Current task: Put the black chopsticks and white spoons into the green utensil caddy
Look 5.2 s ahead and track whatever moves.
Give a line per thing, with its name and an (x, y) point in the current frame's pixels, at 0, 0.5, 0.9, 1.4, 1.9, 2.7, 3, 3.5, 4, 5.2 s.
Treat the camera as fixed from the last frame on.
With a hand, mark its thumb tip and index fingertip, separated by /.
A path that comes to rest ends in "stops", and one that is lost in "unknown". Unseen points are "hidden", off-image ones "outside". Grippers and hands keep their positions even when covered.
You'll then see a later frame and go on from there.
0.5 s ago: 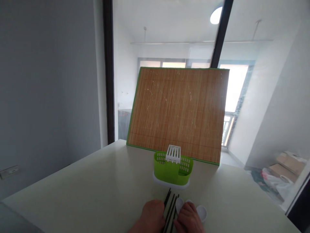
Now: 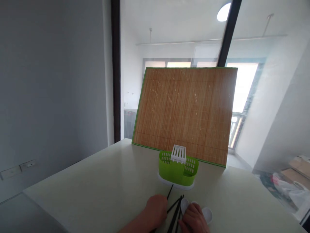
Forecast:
pair of black chopsticks: (167, 197) (164, 181) (169, 181) (171, 190) (161, 142) (171, 151) (172, 150) (173, 150) stops
left hand: (162, 209)/(165, 207) (165, 177)/(164, 181) (168, 184)/(169, 184) (171, 192)/(172, 192) (163, 146)/(163, 145) (171, 153)/(173, 150) (172, 152)/(173, 151) (173, 151)/(173, 148) (166, 209)/(165, 198) (167, 189)/(170, 184)
right hand: (180, 220)/(186, 226) (180, 209)/(180, 209) (164, 198)/(165, 195) (166, 203)/(164, 198) (169, 202)/(166, 200) (169, 207)/(165, 206) (168, 207)/(165, 207) (168, 206)/(165, 206) (173, 196)/(171, 195) (165, 214)/(163, 207)

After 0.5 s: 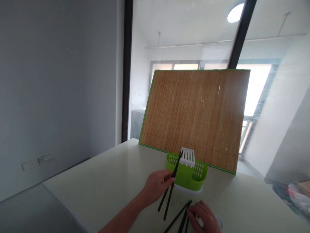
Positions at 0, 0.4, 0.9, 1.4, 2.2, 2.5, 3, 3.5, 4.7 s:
pair of black chopsticks: (171, 183) (176, 184) (178, 193) (170, 144) (178, 153) (179, 152) (180, 152) (182, 150) (182, 150)
left hand: (174, 180)/(173, 183) (176, 186)/(177, 187) (179, 195)/(180, 195) (172, 148)/(171, 147) (178, 155)/(180, 152) (179, 154)/(179, 153) (180, 153)/(180, 150) (173, 212)/(172, 201) (175, 191)/(178, 187)
right hand: (188, 214)/(188, 213) (171, 200)/(172, 197) (173, 206)/(171, 201) (176, 205)/(173, 203) (175, 210)/(171, 209) (175, 211)/(171, 210) (175, 209)/(172, 209) (181, 199)/(178, 198) (172, 217)/(170, 210)

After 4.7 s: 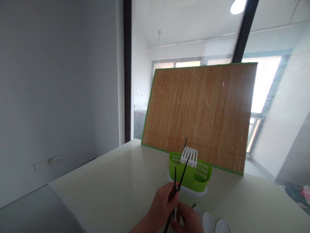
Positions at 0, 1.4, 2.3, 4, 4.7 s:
pair of black chopsticks: (175, 193) (171, 140) (181, 151) (180, 155) (180, 155)
pair of black chopsticks: (192, 209) (192, 209) (192, 209) (192, 209) (173, 218)
left hand: (177, 194)/(180, 190) (173, 143)/(174, 141) (182, 150)/(181, 152) (174, 215)/(177, 204) (156, 230)/(160, 225)
right hand: (175, 221)/(173, 213) (178, 215)/(174, 216) (178, 216)/(176, 216) (179, 213)/(176, 216) (180, 211)/(176, 211)

